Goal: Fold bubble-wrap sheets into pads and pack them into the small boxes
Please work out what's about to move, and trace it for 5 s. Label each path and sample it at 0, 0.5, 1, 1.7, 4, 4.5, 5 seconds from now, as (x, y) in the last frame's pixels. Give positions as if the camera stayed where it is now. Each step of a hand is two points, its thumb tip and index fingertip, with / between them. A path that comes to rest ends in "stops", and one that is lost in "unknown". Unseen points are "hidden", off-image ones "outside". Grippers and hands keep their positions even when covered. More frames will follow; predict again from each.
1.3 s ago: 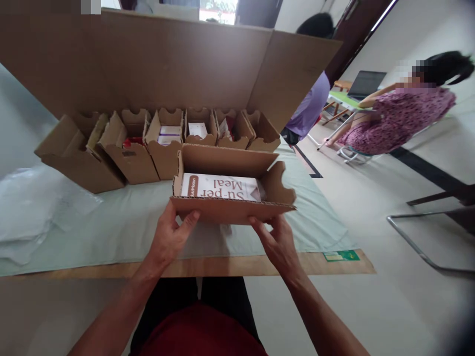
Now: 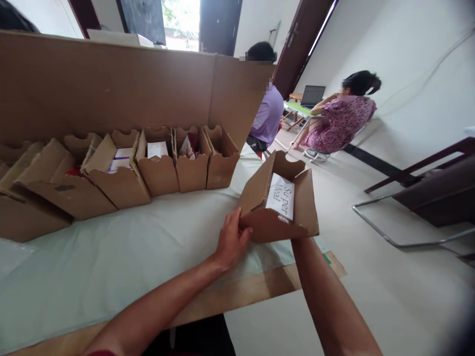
small cardboard box with white Super Meal carton: (278, 201) (255, 164) (249, 159) (244, 160) stops
small cardboard box with red and clear snack pack: (220, 158) (220, 158) (220, 158) (220, 158) (205, 180) stops
left hand: (249, 229)/(243, 208) (234, 215)/(234, 195) (232, 220)/(236, 210) (233, 220)/(237, 212) (118, 184)/(139, 177) (24, 251)/(8, 240) (25, 262)/outside

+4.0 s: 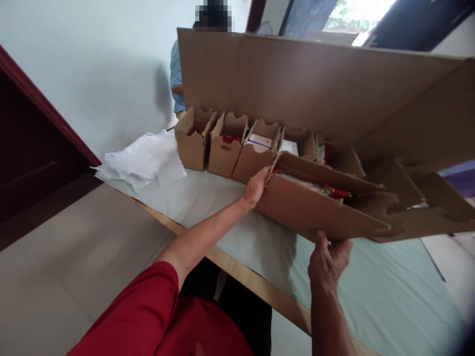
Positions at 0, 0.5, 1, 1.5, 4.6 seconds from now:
small cardboard box with red and clear snack pack: (321, 203) (307, 199) stops
clear bubble-wrap sheet: hidden hidden hidden (237, 236) (256, 227)
left hand: (265, 168)/(279, 170) (187, 177)/(184, 166) (190, 183)/(183, 169) (217, 267)/(227, 261) (126, 138)/(128, 139)
right hand: (319, 230)/(327, 227) (301, 250)/(300, 247) (299, 248)/(296, 245) (261, 235)/(266, 226) (154, 174)/(153, 167)

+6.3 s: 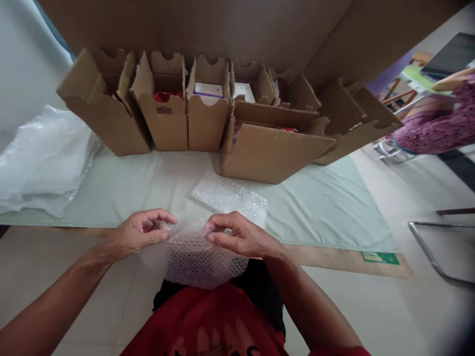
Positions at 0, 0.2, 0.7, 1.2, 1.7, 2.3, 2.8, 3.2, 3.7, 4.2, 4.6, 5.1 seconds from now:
clear bubble-wrap sheet: (232, 200) (232, 200) (230, 201) (228, 204) (268, 198) (183, 214) (178, 216) (173, 227) (171, 237) (233, 217) (229, 215) (234, 218)
clear bubble-wrap sheet: (193, 255) (192, 254) (173, 228) (168, 224) (182, 233) (169, 232) (167, 230) (170, 236) (173, 251) (237, 222) (233, 219) (238, 222)
left hand: (167, 234)/(173, 222) (171, 239)/(174, 225) (160, 201)/(159, 191) (154, 203)/(152, 197) (164, 202)/(165, 193) (142, 185)/(147, 198) (149, 204)/(142, 208) (147, 207)/(142, 212) (162, 243)/(144, 250) (209, 203)/(201, 205) (210, 202)/(202, 187) (212, 226)/(210, 219)
right hand: (208, 244)/(207, 247) (250, 221)/(247, 225) (257, 203)/(257, 201) (252, 199)/(251, 195) (319, 210)/(316, 213) (187, 244)/(189, 251) (180, 254)/(174, 255) (225, 248)/(222, 234) (224, 233)/(215, 213) (271, 201)/(273, 197) (272, 201)/(275, 191) (259, 271)/(262, 250)

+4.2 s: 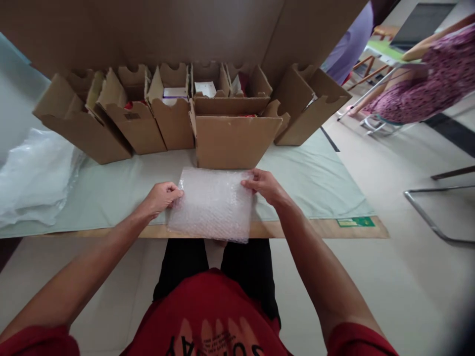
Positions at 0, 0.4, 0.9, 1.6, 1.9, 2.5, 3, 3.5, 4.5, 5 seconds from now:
clear bubble-wrap sheet: (212, 204) (212, 203) (214, 204) (212, 201) (217, 199) (218, 198) (220, 198) (219, 210) (203, 206) (202, 204)
clear bubble-wrap sheet: (212, 206) (212, 205) (214, 206) (212, 202) (217, 199) (219, 198) (220, 199) (219, 211) (203, 207) (202, 205)
left hand: (185, 192)/(178, 195) (188, 192)/(182, 181) (189, 211)/(189, 207) (170, 212)/(175, 195) (191, 199)/(189, 189) (190, 195)/(187, 182) (218, 221)/(217, 204) (215, 231)/(226, 218) (192, 225)/(196, 219) (187, 211)/(186, 201)
right hand: (240, 181)/(244, 179) (245, 183)/(248, 174) (239, 247)/(237, 227) (245, 213)/(248, 220) (245, 202)/(247, 204) (247, 197)/(250, 186) (249, 197)/(256, 186) (244, 217)/(254, 200) (216, 218)/(217, 223) (209, 204)/(214, 191)

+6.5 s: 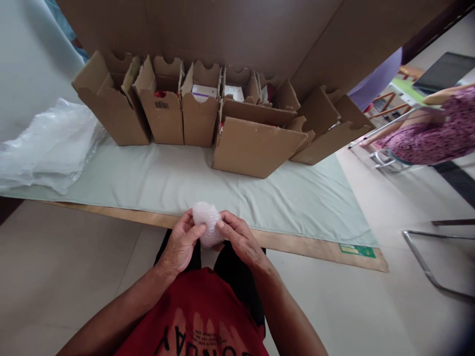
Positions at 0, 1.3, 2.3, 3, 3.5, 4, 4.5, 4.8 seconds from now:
small cardboard box with red and clear snack pack: (258, 139) (258, 139) (260, 133) (258, 141) (263, 155) (251, 141) (311, 185) (351, 183)
clear bubble-wrap sheet: (208, 223) (306, 153) (278, 146) hidden hidden hidden hidden hidden
clear bubble-wrap sheet: (208, 223) (306, 153) (278, 146) hidden hidden hidden hidden hidden
left hand: (206, 223)/(201, 211) (239, 179)/(244, 161) (249, 149)/(260, 155) (225, 145)/(218, 135) (224, 160)/(221, 151) (206, 155)/(204, 140) (255, 180)/(253, 163) (298, 159)/(297, 151)
right hand: (217, 221)/(212, 227) (304, 167)/(304, 161) (282, 147)/(273, 147) (292, 170)/(294, 156) (297, 163)/(279, 158) (299, 153)/(277, 150) (334, 213)/(310, 210) (327, 222)/(344, 214)

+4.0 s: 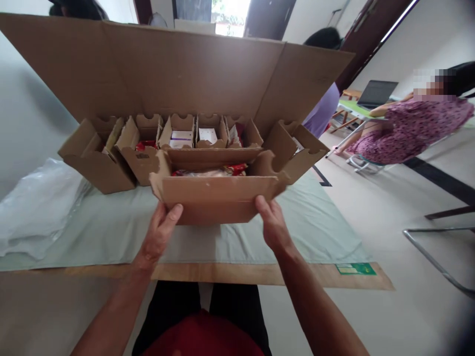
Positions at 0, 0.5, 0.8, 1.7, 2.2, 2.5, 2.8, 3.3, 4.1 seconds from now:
small cardboard box with red and clear snack pack: (217, 188) (275, 221) (312, 212) (280, 165) (272, 142) stops
small cardboard box with red and white packet: (243, 133) (243, 133) (243, 133) (243, 133) (243, 133) (242, 144) (243, 155) (304, 236) (244, 182)
left hand: (181, 202)/(180, 185) (231, 217)/(230, 198) (269, 189)/(268, 180) (255, 203)/(254, 194) (255, 203)/(255, 195) (256, 203)/(254, 195) (227, 190)/(233, 192) (217, 198)/(220, 194) (204, 188)/(211, 183)
right hand: (260, 192)/(247, 186) (308, 241)/(292, 237) (307, 249)/(323, 237) (262, 201)/(270, 187) (263, 174)/(265, 165) (245, 159)/(242, 149) (253, 170)/(248, 170) (360, 273)/(373, 253) (266, 206)/(276, 197)

